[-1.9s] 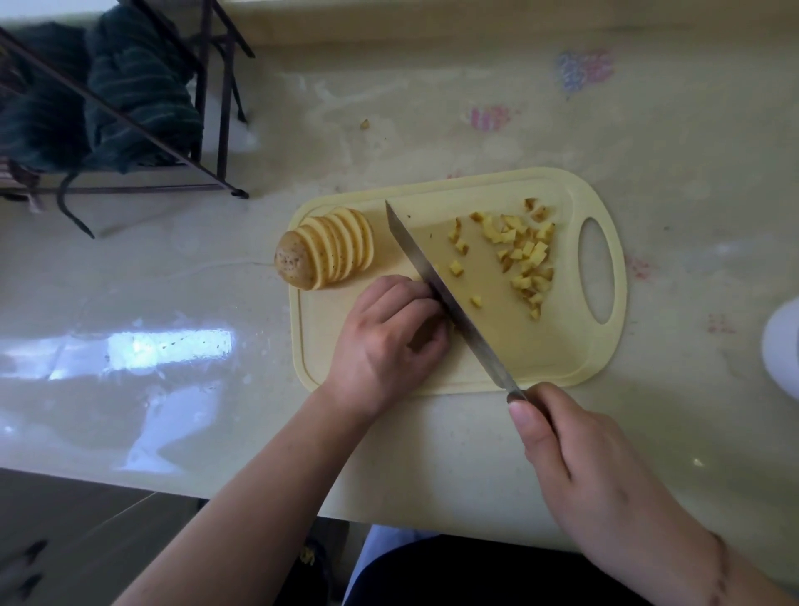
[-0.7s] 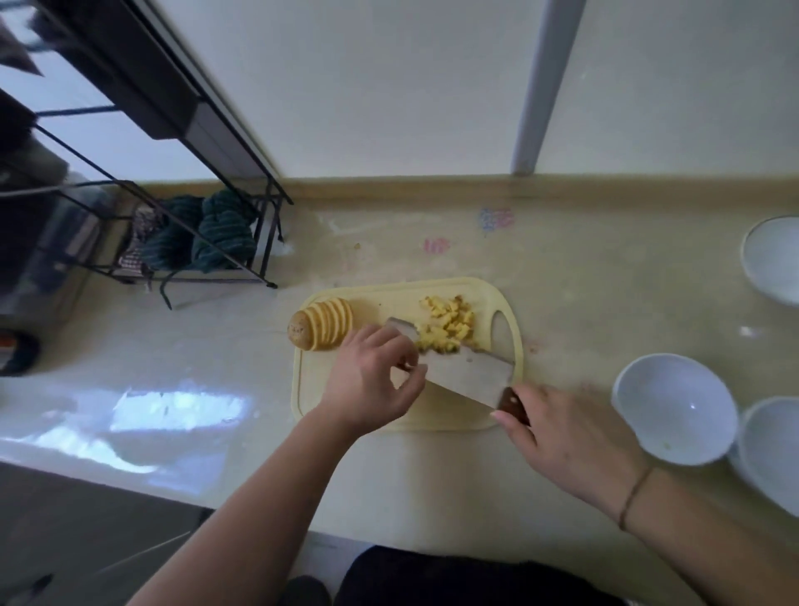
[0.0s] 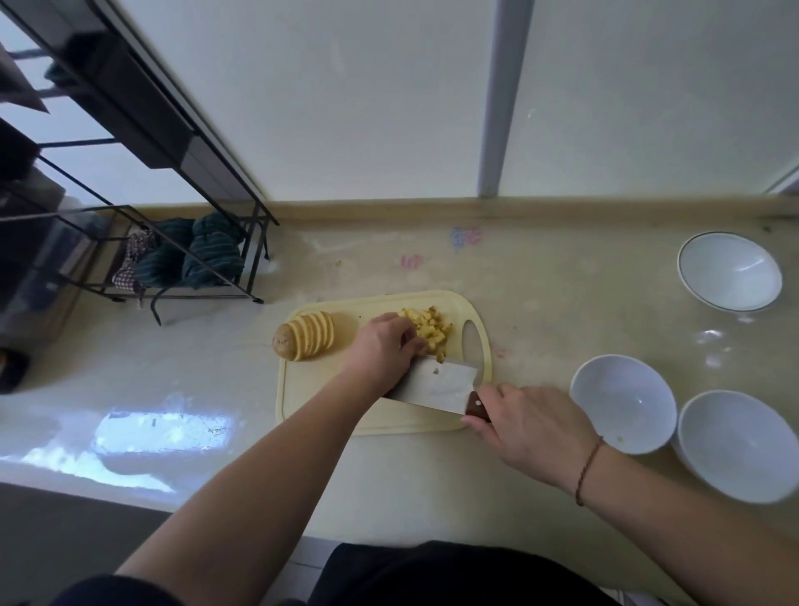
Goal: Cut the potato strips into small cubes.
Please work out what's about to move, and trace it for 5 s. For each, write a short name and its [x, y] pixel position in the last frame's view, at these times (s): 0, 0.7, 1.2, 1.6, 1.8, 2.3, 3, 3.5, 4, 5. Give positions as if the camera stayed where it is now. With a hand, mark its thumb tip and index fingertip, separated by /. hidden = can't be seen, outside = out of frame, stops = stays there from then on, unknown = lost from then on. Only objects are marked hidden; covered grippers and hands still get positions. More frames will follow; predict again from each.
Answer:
cleaver with wooden handle: [439, 387] [439, 385] [447, 402] [452, 403] [450, 401] [444, 401] [375, 358] [439, 359] [415, 366] [414, 384]
potato slice: [330, 329] hidden hidden hidden hidden [346, 320] [302, 376] [345, 376] [381, 376] [388, 368]
left hand: [423, 337]/[409, 341] [413, 317]/[398, 289] [366, 298]/[377, 293] [335, 349]/[341, 328] [338, 340]/[340, 329] [353, 323]/[357, 314] [304, 377]/[309, 361] [380, 353]/[360, 345] [392, 405]/[367, 363] [393, 375]/[394, 367]
right hand: [462, 411]/[482, 397] [472, 413]/[490, 400] [525, 469]/[507, 439] [514, 465]/[512, 449] [506, 461]/[513, 455] [498, 458]/[509, 457] [401, 383]/[396, 418] [464, 397]/[459, 435] [449, 405]/[449, 424] [437, 426]/[459, 440]

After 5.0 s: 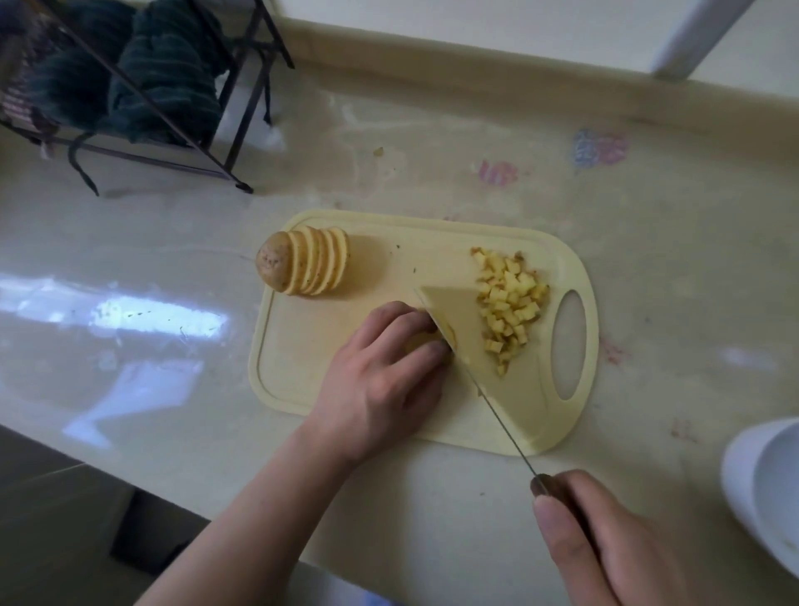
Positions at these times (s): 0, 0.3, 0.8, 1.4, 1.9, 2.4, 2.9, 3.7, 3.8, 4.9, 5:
cleaver with wooden handle: [484, 397] [482, 382] [464, 350] [480, 393] [459, 355] [451, 362] [464, 395] [445, 356] [453, 352] [433, 363] [433, 357]
left hand: [433, 352]/[437, 340] [435, 350]/[435, 340] [432, 354]/[435, 343] [429, 355]/[432, 342] [425, 357]/[427, 345] [425, 353]/[426, 350] [423, 353]/[427, 343] [426, 353]/[425, 347] [428, 355]/[426, 349] [420, 354]/[419, 347] [420, 352]/[417, 347]
right hand: [531, 509]/[549, 517] [539, 505]/[546, 516] [528, 455]/[521, 467] [544, 519]/[552, 549] [522, 461]/[511, 476] [526, 482]/[518, 490] [544, 516]/[538, 525] [519, 465]/[518, 489] [522, 453]/[515, 476] [493, 476]/[502, 490] [490, 458]/[507, 487]

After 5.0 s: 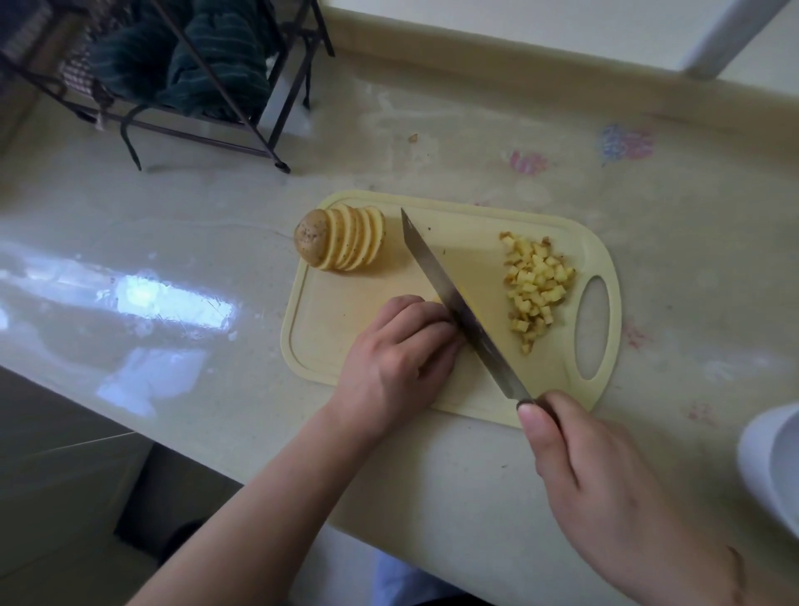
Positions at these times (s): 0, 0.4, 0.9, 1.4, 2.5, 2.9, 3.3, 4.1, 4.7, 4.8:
cleaver with wooden handle: [469, 325] [479, 349] [472, 347] [469, 343] [486, 333] [455, 366] [453, 413] [535, 484] [570, 385] [586, 377]
potato slice: [456, 317] [456, 317] [456, 317] [456, 317] [456, 331] [457, 336] [452, 361] [453, 340] hidden hidden
left hand: [448, 329]/[445, 324] [442, 332]/[436, 330] [444, 330]/[442, 328] [437, 331]/[433, 332] [456, 329]/[456, 327] [424, 360]/[418, 363] [446, 360]/[432, 348] [450, 350]/[458, 307] [370, 255]/[440, 254] [412, 238]/[455, 217]
right hand: [527, 415]/[537, 449] [554, 457]/[547, 467] [544, 436]/[546, 474] [547, 449]/[543, 470] [556, 429]/[546, 451] [522, 447]/[556, 466] [503, 475]/[542, 480] [632, 569]/[654, 520] [698, 507]/[719, 495] [712, 497]/[735, 483]

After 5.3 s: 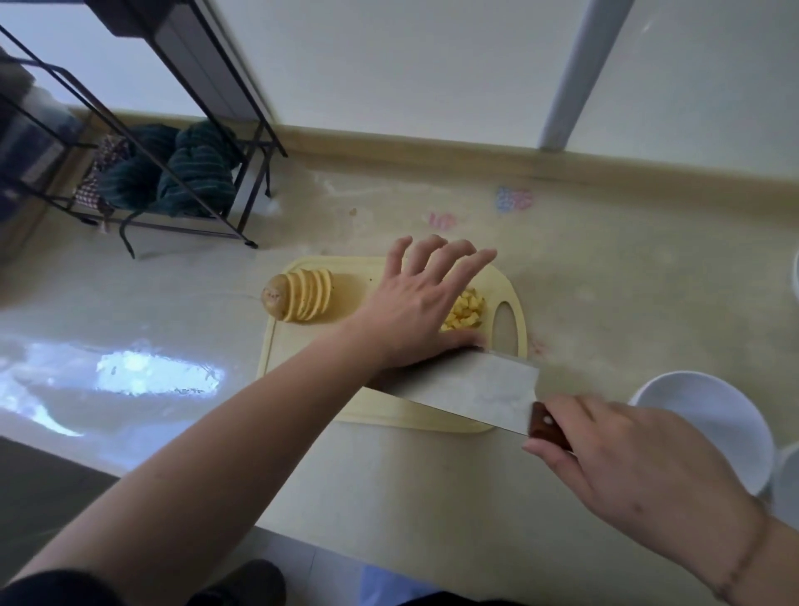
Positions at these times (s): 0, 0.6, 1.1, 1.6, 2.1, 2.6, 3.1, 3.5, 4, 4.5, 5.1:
cleaver with wooden handle: [467, 387] [504, 389] [434, 349] [413, 354] [427, 355] [434, 356] [430, 357] [430, 359] [429, 373] [419, 357] [421, 368]
potato slice: hidden [393, 362] [403, 347] [401, 351] [413, 350] [402, 356] [400, 356] [401, 356] hidden hidden hidden
left hand: [483, 338]/[486, 248] [400, 364]/[395, 326] [408, 369]/[383, 341] [404, 371]/[378, 333] [412, 371]/[394, 354] [370, 365]/[383, 335] [369, 363]/[379, 351] [394, 373]/[396, 334] [408, 364]/[410, 362] [410, 359]/[413, 355] [404, 364]/[404, 362]
right hand: [536, 440]/[571, 436] [583, 477]/[575, 488] [478, 410]/[481, 443] [454, 411]/[470, 449] [471, 424]/[476, 445] [481, 410]/[490, 452] [475, 412]/[487, 454] [477, 417]/[490, 450] [486, 448]/[496, 461] [460, 423]/[477, 458] [475, 445]/[482, 467]

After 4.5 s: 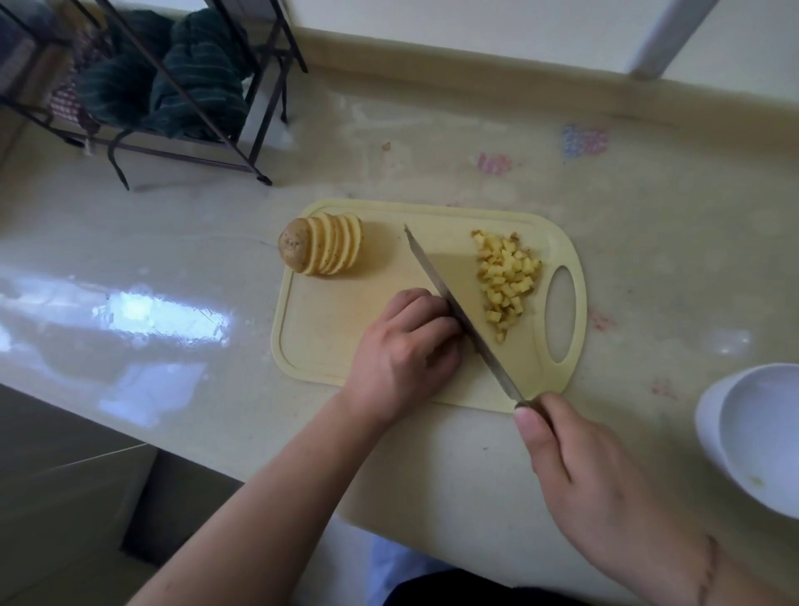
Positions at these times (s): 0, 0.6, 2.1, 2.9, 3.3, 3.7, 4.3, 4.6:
cleaver with wooden handle: [471, 330] [477, 344] [454, 339] [469, 374] [473, 348] [449, 366] [444, 351] [504, 313]
left hand: [448, 327]/[452, 322] [441, 333]/[441, 330] [435, 335]/[434, 333] [427, 339]/[426, 337] [430, 339]/[427, 341] [416, 341]/[413, 341] [419, 344]/[418, 343] [414, 337]/[411, 330]
right hand: [524, 414]/[534, 451] [551, 447]/[546, 466] [512, 421]/[530, 461] [546, 480]/[556, 501] [536, 428]/[538, 461] [524, 464]/[539, 488] [511, 428]/[521, 462] [565, 377]/[567, 422]

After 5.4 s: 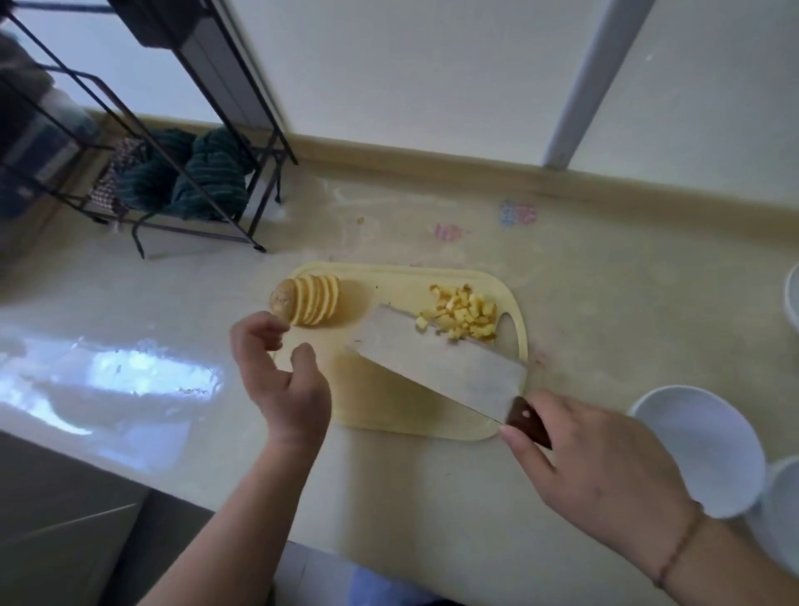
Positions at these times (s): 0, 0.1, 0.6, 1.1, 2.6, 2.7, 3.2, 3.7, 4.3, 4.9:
cleaver with wooden handle: [452, 370] [450, 375] [440, 397] [428, 405] [430, 373] [425, 373] [421, 374] [434, 391] [421, 369] [414, 365]
potato slice: [333, 297] [333, 297] [333, 297] [334, 296] [389, 370] [388, 369] [397, 366] stops
left hand: [301, 350]/[294, 325] [373, 343]/[369, 344] [445, 322]/[432, 324] [348, 322]/[346, 295] [414, 391]/[395, 356] [409, 387]/[396, 360] [408, 384]/[407, 372] stops
right hand: [504, 430]/[535, 442] [504, 436]/[538, 443] [490, 452]/[523, 450] [492, 463]/[526, 463] [476, 420]/[483, 458] [473, 435]/[481, 459] [474, 432]/[480, 453] [494, 443]/[504, 484] [473, 436]/[482, 454] [464, 421]/[478, 463]

